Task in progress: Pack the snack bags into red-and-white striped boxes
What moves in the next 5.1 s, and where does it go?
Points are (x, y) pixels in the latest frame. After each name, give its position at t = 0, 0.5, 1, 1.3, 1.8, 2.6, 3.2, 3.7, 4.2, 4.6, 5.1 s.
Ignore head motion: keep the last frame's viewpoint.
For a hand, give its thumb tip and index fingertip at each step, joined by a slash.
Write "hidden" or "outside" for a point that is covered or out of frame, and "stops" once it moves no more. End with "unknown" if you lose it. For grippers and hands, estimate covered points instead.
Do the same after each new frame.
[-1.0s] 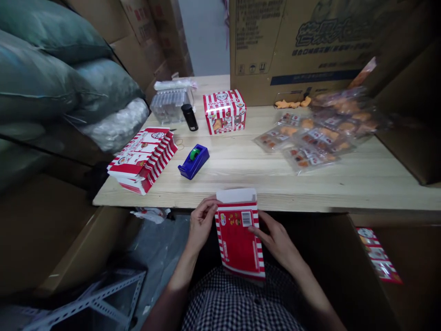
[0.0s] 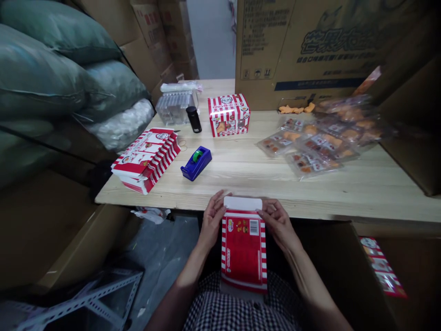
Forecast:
red-and-white striped box: (244, 246) (246, 247) (247, 253) (248, 249) (248, 251) (248, 250) (249, 264) (248, 234) (253, 255) (256, 264) (263, 257)
left hand: (227, 206)/(224, 192) (231, 209)/(233, 203) (234, 218)/(238, 215) (236, 213)/(240, 209) (235, 217)/(241, 214) (239, 216)/(247, 212) (235, 243)/(250, 230) (224, 232)/(244, 221) (219, 247)/(241, 242) (240, 244)/(259, 242) (262, 235)/(264, 226)
right hand: (261, 211)/(263, 200) (260, 209)/(255, 204) (263, 219)/(257, 216) (259, 211)/(253, 207) (258, 218)/(251, 215) (254, 217)/(247, 215) (266, 244)/(254, 233) (256, 222)/(250, 210) (265, 251)/(253, 226) (271, 253)/(263, 234) (276, 239)/(271, 230)

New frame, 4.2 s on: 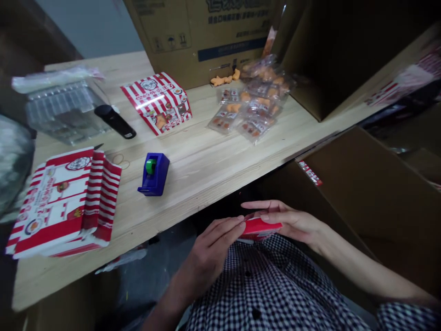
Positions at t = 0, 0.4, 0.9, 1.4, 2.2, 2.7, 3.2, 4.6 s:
red-and-white striped box: (258, 229) (260, 231) (259, 222) (255, 217) (238, 207) (245, 211) (243, 199) (261, 170)
left hand: (229, 241)/(247, 227) (242, 226)/(255, 215) (252, 206)/(251, 198) (237, 203)/(241, 194) (189, 186)/(179, 173) (151, 183)/(149, 188) (145, 197)/(147, 198) (241, 167)/(207, 148)
right hand: (265, 220)/(246, 206) (268, 217)/(255, 207) (265, 204)/(257, 199) (261, 195)/(250, 192) (239, 182)/(234, 179) (249, 187)/(244, 183) (252, 174)/(249, 167) (270, 167)/(267, 165)

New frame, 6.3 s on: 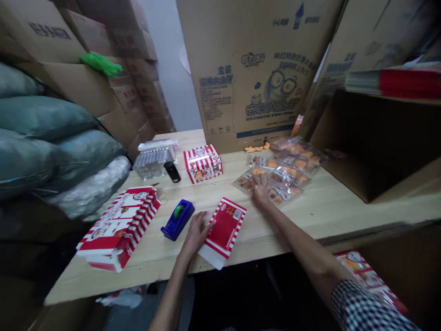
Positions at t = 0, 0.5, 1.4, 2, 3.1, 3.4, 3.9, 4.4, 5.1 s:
red-and-white striped box: (223, 231) (222, 240) (231, 245) (234, 245) (236, 243) (237, 243) (223, 241) (232, 229) (231, 233)
clear snack bag: (251, 179) (227, 211) (183, 274) (189, 269) (202, 257) (197, 255) (208, 227) (233, 222) (232, 225)
left hand: (211, 224)/(207, 213) (222, 221)/(220, 209) (166, 274)/(160, 259) (171, 269)/(162, 258) (194, 256)/(191, 247) (177, 255)/(176, 242) (209, 243)/(206, 222) (227, 240)/(227, 216) (219, 227)/(220, 215)
right hand: (254, 188)/(246, 181) (225, 212)/(213, 208) (243, 268)/(216, 237) (238, 272)/(219, 238) (237, 264)/(221, 232) (236, 266)/(224, 231) (220, 261)/(226, 219) (259, 218)/(248, 209) (248, 220)/(248, 222)

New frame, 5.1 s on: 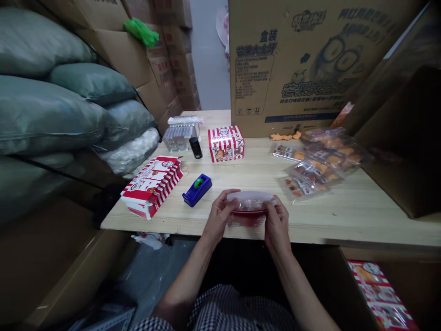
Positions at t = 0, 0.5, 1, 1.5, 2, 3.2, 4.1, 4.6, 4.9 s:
red-and-white striped box: (247, 208) (246, 207) (248, 206) (243, 243) (252, 279) (256, 280) (256, 235) (254, 214) (252, 216)
left hand: (237, 201)/(239, 192) (236, 202)/(239, 189) (235, 201)/(240, 191) (235, 207)/(239, 198) (238, 236)/(244, 240) (246, 258)/(256, 241) (190, 189)/(187, 194) (186, 191)/(186, 194) (186, 199)/(186, 201)
right hand: (266, 201)/(265, 203) (265, 201)/(266, 202) (266, 199)/(262, 193) (265, 206)/(259, 200) (265, 247)/(260, 244) (272, 259)/(261, 243) (273, 231)/(267, 223) (267, 214)/(261, 205) (265, 218)/(259, 209)

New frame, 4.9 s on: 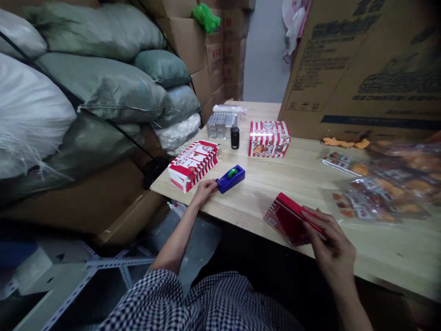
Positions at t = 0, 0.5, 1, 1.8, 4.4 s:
red-and-white striped box: (292, 220) (291, 221) (298, 216) (302, 216) hidden
red-and-white striped box: (194, 159) (194, 159) (194, 159) (194, 159) (242, 152)
left hand: (220, 184)/(219, 186) (255, 203)/(257, 201) (299, 213)/(276, 190) (292, 213)/(290, 206) (213, 183)/(217, 172)
right hand: (307, 226)/(304, 215) (306, 224)/(300, 215) (307, 225)/(311, 209) (344, 250)/(349, 232) (354, 219)/(343, 202)

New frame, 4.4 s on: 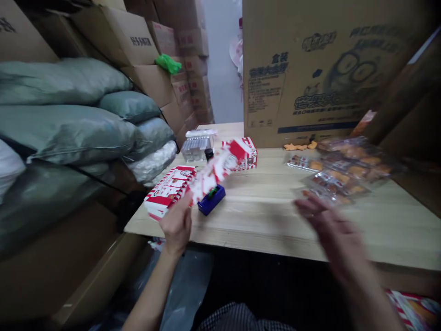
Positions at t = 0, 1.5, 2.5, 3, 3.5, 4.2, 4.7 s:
red-and-white striped box: (215, 172) (264, 238) (255, 230) (271, 243) (268, 246) (268, 265) (266, 265)
left hand: (189, 208)/(192, 197) (241, 227)/(239, 223) (254, 223)/(242, 204) (254, 236)/(239, 216) (266, 244)/(261, 232) (255, 240)/(250, 225) (250, 236)/(252, 232)
right hand: (309, 212)/(302, 199) (251, 252)/(257, 226) (252, 254)/(275, 219) (287, 243)/(293, 223) (283, 251)/(290, 230) (273, 255)/(276, 242) (275, 264)/(284, 235)

